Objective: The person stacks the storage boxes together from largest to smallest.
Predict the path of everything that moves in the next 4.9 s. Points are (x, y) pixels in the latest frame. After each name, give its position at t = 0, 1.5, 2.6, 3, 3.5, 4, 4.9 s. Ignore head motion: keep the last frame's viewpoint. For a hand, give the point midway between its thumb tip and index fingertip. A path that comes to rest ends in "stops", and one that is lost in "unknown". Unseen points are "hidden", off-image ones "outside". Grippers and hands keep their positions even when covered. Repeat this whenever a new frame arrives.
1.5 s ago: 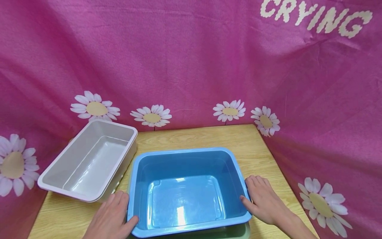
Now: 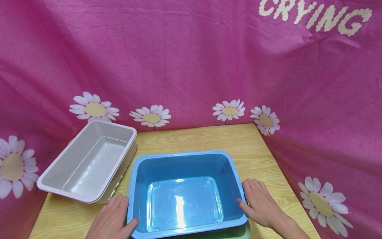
left hand: (138, 210) (139, 215) (130, 208) (123, 205) (110, 200) (95, 196) (84, 197)
right hand: (239, 191) (238, 193) (238, 175) (232, 161) (221, 150) (211, 144) (189, 137)

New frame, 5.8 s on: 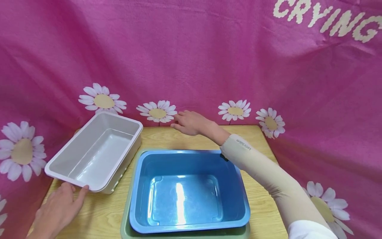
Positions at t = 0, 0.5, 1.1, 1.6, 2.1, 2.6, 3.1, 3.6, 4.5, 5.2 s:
left hand: (87, 185) (89, 185) (88, 186) (89, 187) (90, 186) (90, 186) (90, 185) (88, 187) (80, 184) (72, 173)
right hand: (176, 124) (165, 127) (152, 125) (150, 128) (150, 128) (148, 127) (146, 128) (147, 130) (150, 135) (152, 127)

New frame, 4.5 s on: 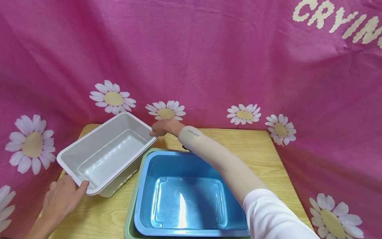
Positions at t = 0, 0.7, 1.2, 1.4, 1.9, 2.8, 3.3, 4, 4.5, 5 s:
light grey plastic storage box: (108, 153) (108, 145) (109, 134) (111, 127) (116, 125) (129, 119) (146, 119) (175, 131) (186, 143) (195, 159)
left hand: (87, 181) (80, 169) (77, 155) (79, 148) (77, 148) (81, 139) (96, 138) (120, 143) (128, 152) (133, 165)
right hand: (158, 135) (160, 127) (162, 119) (165, 115) (174, 115) (194, 113) (213, 119) (241, 138) (255, 151) (269, 168)

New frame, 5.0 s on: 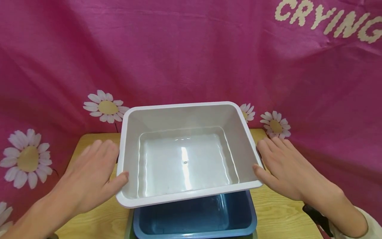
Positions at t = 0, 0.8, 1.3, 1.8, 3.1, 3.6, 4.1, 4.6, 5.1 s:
light grey plastic storage box: (186, 155) (194, 178) (194, 184) (192, 188) (192, 191) (191, 193) (191, 194) stops
left hand: (129, 164) (140, 182) (142, 187) (144, 189) (149, 194) (150, 194) (150, 195) (151, 198) (152, 198)
right hand: (258, 161) (261, 187) (257, 193) (251, 195) (246, 198) (244, 199) (243, 201) (242, 203) (242, 205)

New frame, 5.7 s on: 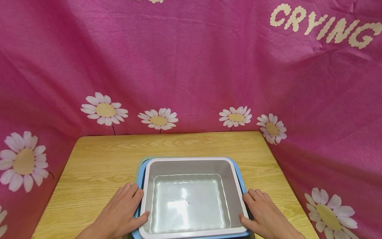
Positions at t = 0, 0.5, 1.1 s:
left hand: (151, 202) (151, 203) (151, 193)
right hand: (240, 206) (240, 203) (240, 189)

